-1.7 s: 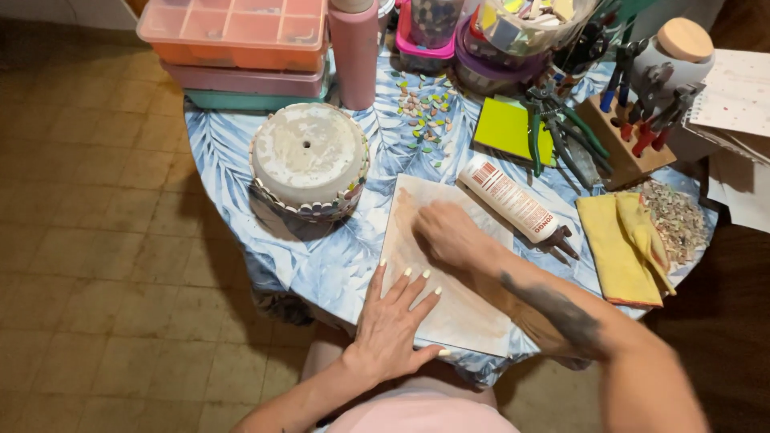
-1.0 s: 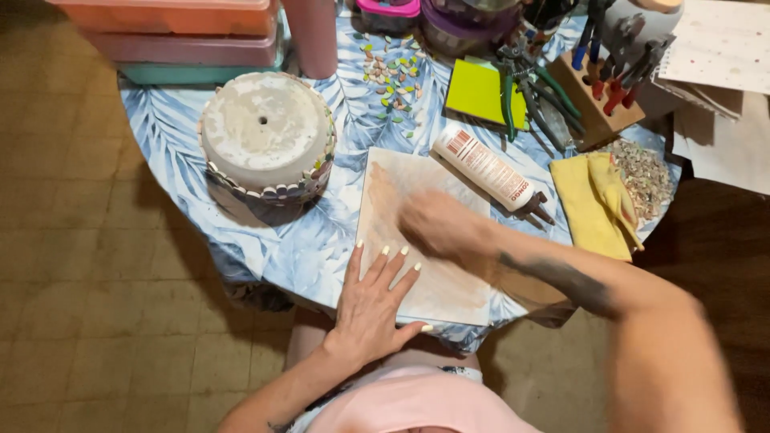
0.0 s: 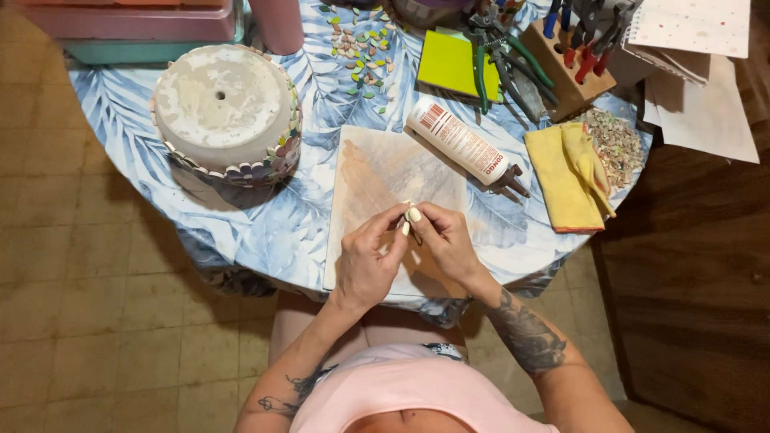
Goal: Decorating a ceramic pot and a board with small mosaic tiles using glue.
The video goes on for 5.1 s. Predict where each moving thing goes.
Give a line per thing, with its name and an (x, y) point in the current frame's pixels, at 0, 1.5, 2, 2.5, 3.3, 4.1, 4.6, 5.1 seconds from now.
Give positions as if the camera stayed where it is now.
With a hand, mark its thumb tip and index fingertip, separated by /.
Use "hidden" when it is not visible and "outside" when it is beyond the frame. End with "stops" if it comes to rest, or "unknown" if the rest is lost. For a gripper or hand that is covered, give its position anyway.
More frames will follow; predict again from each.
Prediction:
small green mosaic tile: (405, 216) hidden hidden (406, 230) hidden hidden (407, 238) (409, 241)
left hand: (401, 229)/(408, 205) (396, 285)/(390, 249) (409, 275)/(399, 236) (401, 244)/(404, 218) (398, 282)/(395, 253) (409, 272)/(400, 240) (404, 250)/(408, 230) (404, 251)/(410, 235)
right hand: (406, 207)/(405, 230) (349, 177)/(357, 177) (447, 228)/(454, 225) (410, 224)/(402, 246) (430, 255)/(443, 258) (455, 238)/(463, 239) (407, 229)/(411, 256) (418, 227)/(418, 257)

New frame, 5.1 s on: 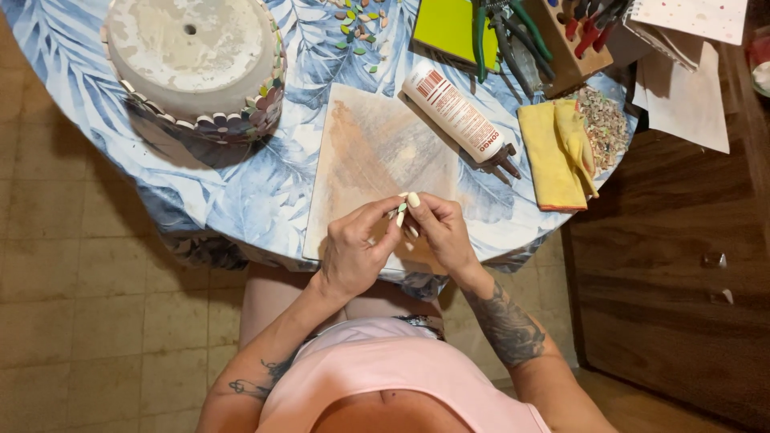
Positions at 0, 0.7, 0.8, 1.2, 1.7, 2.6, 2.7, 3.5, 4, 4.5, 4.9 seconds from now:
left hand: (396, 219)/(404, 202) (392, 224)/(403, 195) (394, 224)/(405, 194) (392, 225)/(405, 195) (372, 252)/(373, 222) (389, 231)/(398, 202) (396, 227)/(407, 202) (393, 236)/(389, 214) (380, 253)/(377, 226) stops
right hand: (411, 195)/(409, 226) (401, 207)/(402, 235) (402, 205)/(400, 230) (404, 207)/(397, 227) (415, 231)/(427, 235) (421, 220)/(426, 226) (406, 220)/(412, 233) (417, 222)/(428, 222) (339, 140)/(351, 135) (400, 214)/(408, 207) (381, 198)/(388, 190)

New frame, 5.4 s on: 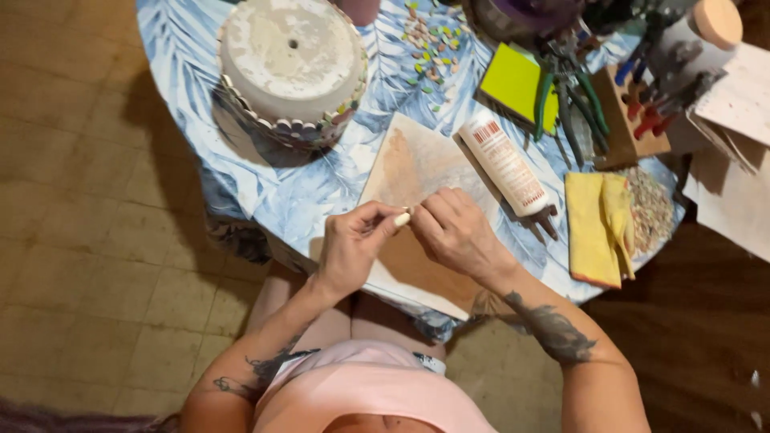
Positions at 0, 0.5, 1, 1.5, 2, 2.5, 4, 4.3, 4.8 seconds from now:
white glue bottle: (507, 166) (507, 166) (507, 166) (507, 166) (507, 166) (507, 166) (677, 182) (673, 180) (655, 182)
small green mosaic tile: (408, 212) (346, 152) (328, 143) (324, 153) (317, 160) (318, 160) (453, 227) stops
left hand: (402, 217)/(405, 212) (335, 156)/(339, 156) (315, 147)/(317, 145) (312, 154)/(314, 155) (304, 161)/(306, 162) (305, 162)/(308, 161) (449, 227)/(444, 233) (441, 227)/(441, 216) (443, 229)/(445, 222)
right hand: (415, 216)/(424, 221) (353, 124)/(360, 140) (334, 122)/(347, 141) (338, 132)/(351, 147) (339, 145)/(321, 116) (342, 134)/(321, 113) (591, 222)/(661, 189) (586, 225)/(642, 192) (576, 220)/(629, 198)

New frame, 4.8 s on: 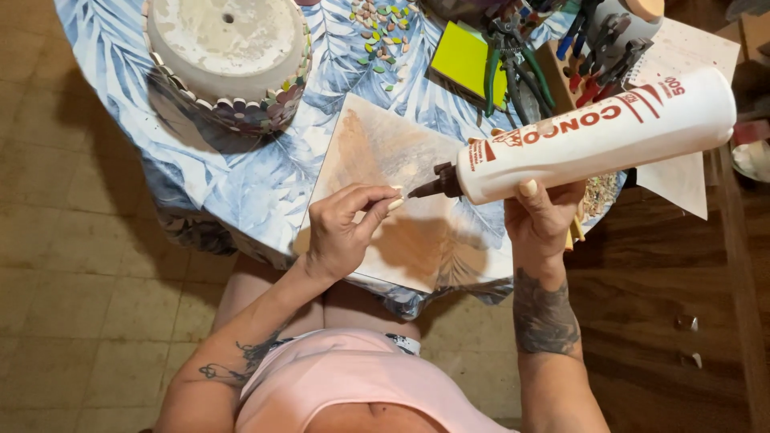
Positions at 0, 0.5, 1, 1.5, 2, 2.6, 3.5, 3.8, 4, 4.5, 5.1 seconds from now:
white glue bottle: (586, 137) (570, 139) (563, 144) (557, 147) (552, 147) (488, 155) (436, 127) stops
small green mosaic tile: (402, 196) (391, 201) (382, 202) (375, 206) (371, 205) (379, 210) (281, 100) (242, 56) (234, 61) stops
left hand: (393, 198)/(395, 191) (389, 207)/(386, 192) (380, 204)/(380, 194) (376, 207)/(378, 198) (375, 206)/(374, 198) (378, 207)/(376, 205) (313, 164)/(326, 159) (269, 141)/(259, 126) (248, 136)/(238, 122) (247, 142)/(236, 128) (245, 144)/(237, 130)
right hand: (519, 180)/(564, 155) (512, 182)/(558, 158) (500, 189)/(550, 161) (493, 189)/(546, 161) (487, 190)/(545, 154) (479, 187)/(511, 171) (309, 122)/(309, 127) (275, 72)/(272, 71) (273, 71)/(268, 73) stops

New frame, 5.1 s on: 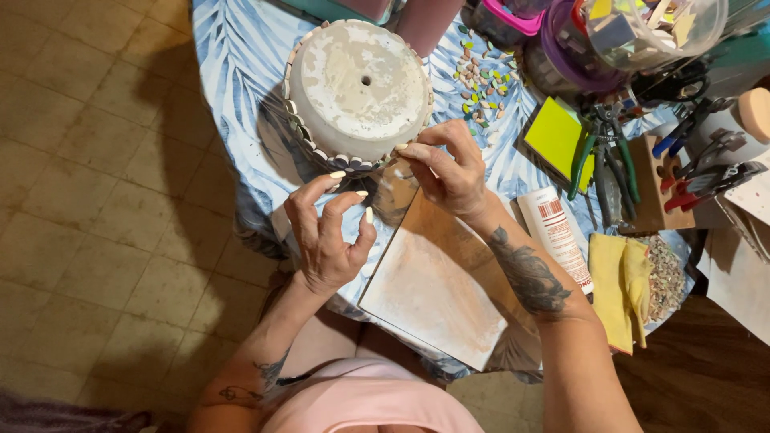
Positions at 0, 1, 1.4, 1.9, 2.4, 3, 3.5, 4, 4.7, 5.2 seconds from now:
left hand: (363, 213)/(360, 199) (366, 212)/(361, 200) (366, 213)/(361, 201) (366, 213)/(362, 201) (366, 212)/(361, 200) (365, 211)/(360, 200) (363, 211)/(358, 202) (364, 212)/(361, 203) (363, 212)/(360, 203) (358, 220)/(341, 200)
right hand: (408, 153)/(402, 151) (394, 193)/(394, 151) (393, 193)/(392, 152) (420, 187)/(408, 167) (420, 182)/(405, 163) (414, 182)/(406, 167) (417, 183)/(415, 154) (401, 188)/(402, 150) (407, 192)/(401, 164) (437, 175)/(443, 140)

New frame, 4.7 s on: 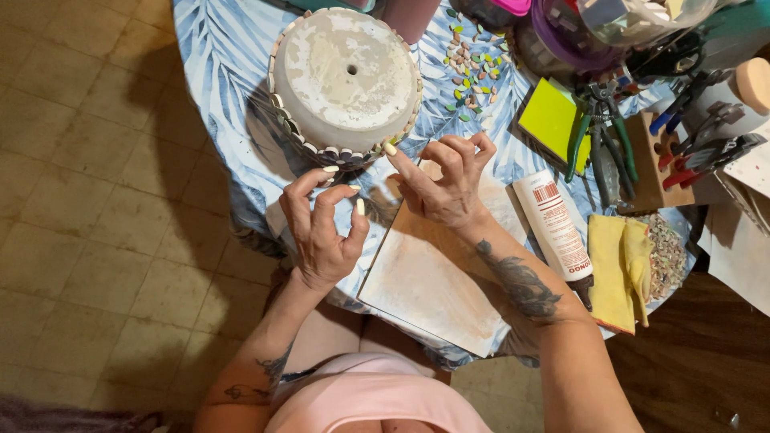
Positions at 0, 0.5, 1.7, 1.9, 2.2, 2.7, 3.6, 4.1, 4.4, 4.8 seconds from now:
mosaic-decorated ceramic pot: (344, 88) (344, 88) (349, 90) (344, 88) (342, 87) (340, 97) (340, 97) (331, 97) stops
white glue bottle: (555, 227) (555, 227) (555, 227) (555, 227) (555, 227) (553, 226) (585, 127) (539, 132) (538, 136) (536, 143)
left hand: (355, 205)/(351, 196) (350, 212)/(332, 193) (249, 38)/(295, 18) (245, 51)/(278, 23) (238, 61)/(268, 28) (389, 190)/(296, 133) (388, 172)/(291, 116) (374, 169)/(275, 117) stops
right hand: (398, 182)/(391, 153) (428, 163)/(432, 128) (442, 69)/(401, 44) (433, 54)/(391, 33) (429, 45)/(387, 25) (540, 247)/(588, 228) (505, 175)/(605, 140) (456, 171)/(499, 176) (513, 145)/(449, 169) (460, 172)/(496, 149)

